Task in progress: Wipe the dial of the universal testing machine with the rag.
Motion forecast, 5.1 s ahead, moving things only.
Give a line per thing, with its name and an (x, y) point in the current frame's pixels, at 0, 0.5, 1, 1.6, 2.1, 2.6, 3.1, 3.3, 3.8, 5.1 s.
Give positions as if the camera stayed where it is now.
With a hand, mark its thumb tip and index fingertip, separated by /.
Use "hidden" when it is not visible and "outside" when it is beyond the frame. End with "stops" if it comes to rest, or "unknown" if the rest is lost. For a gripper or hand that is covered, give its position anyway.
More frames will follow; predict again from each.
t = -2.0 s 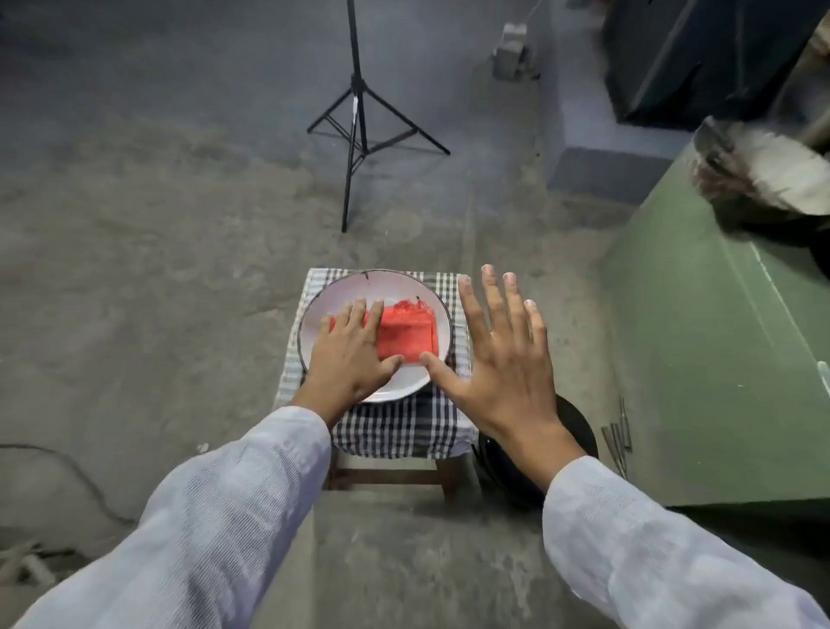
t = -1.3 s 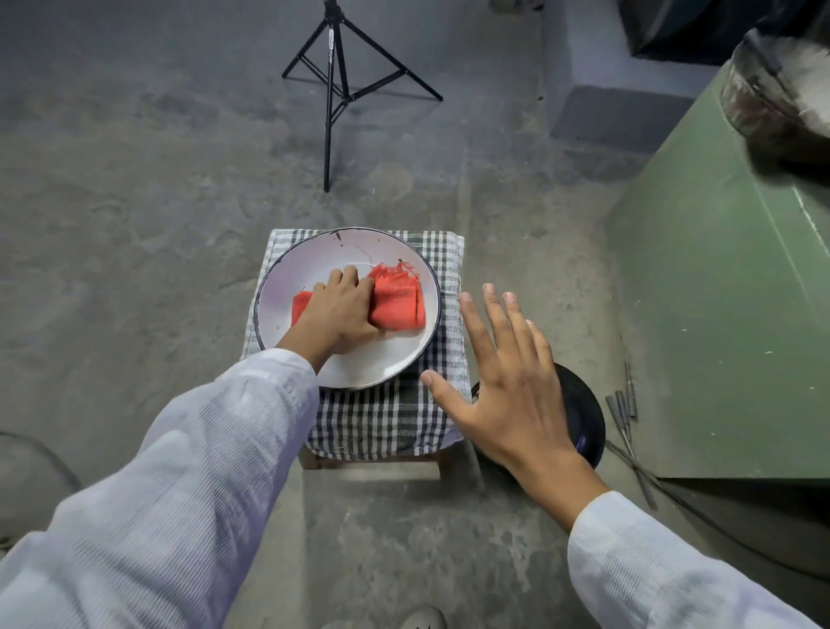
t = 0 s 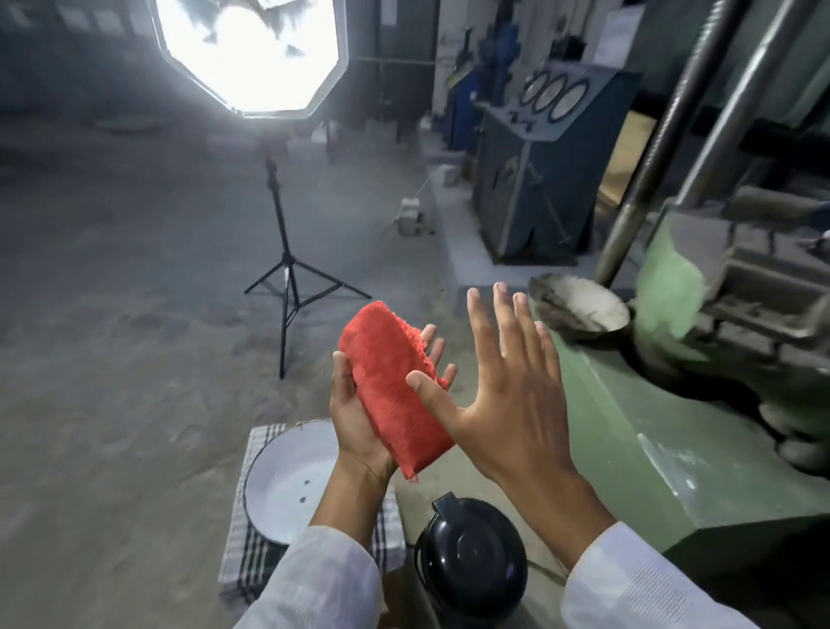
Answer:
red rag: (394, 386) (741, 394) hidden hidden hidden hidden hidden hidden hidden hidden
left hand: (356, 347)/(430, 338) (724, 308)/outside unknown
right hand: (415, 373)/(476, 287) outside unknown

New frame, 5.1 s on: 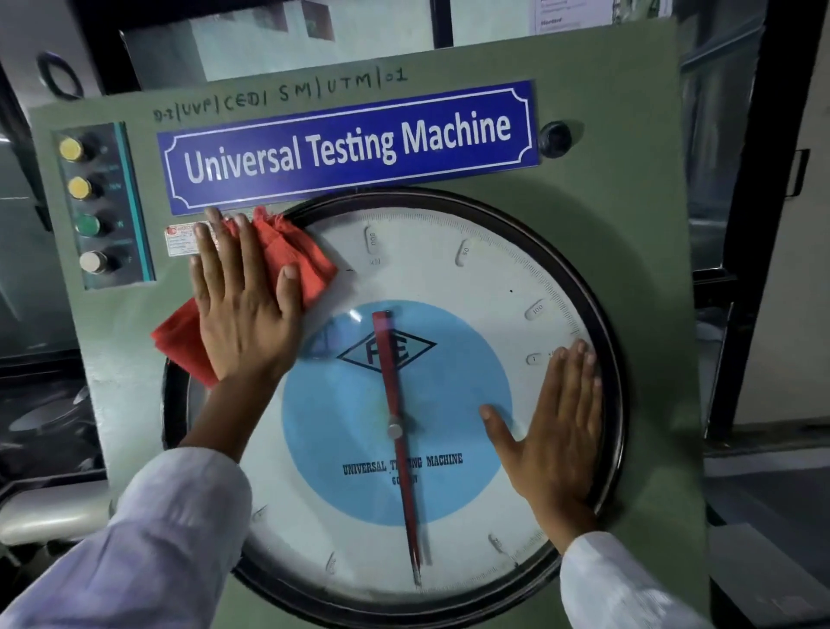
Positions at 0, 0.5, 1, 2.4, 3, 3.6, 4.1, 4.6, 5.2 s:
red rag: (246, 293) (499, 285) (256, 277) (312, 236) (301, 239) (477, 224) (274, 244) (267, 234) (78, 311)
left hand: (294, 263)/(246, 216) (549, 288)/(548, 222) (293, 254)/(236, 202) (342, 228)/(300, 163) (344, 187)/(306, 153) (512, 206)/(489, 205) (297, 225)/(267, 204) (287, 271)/(254, 211) (51, 354)/(7, 309)
right hand: (491, 398)/(572, 353) (490, 400)/(571, 353) (494, 399)/(574, 353) (489, 378)/(549, 313) (483, 361)/(537, 300) (488, 363)/(539, 300) (484, 363)/(537, 299) (471, 364)/(525, 300) (186, 380)/(244, 269)

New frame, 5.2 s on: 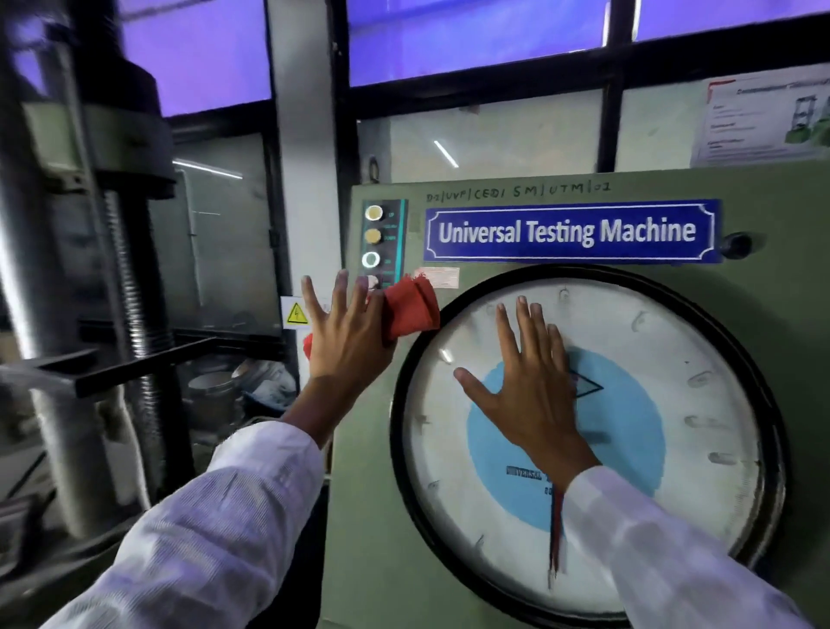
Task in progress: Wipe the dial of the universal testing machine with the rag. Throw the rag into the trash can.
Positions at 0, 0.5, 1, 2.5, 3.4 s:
red rag: (386, 314) (10, 473) outside outside outside
left hand: (375, 336)/(358, 306) (5, 539)/outside outside outside outside
right hand: (455, 369)/(498, 308) (166, 502)/(229, 397) outside outside outside

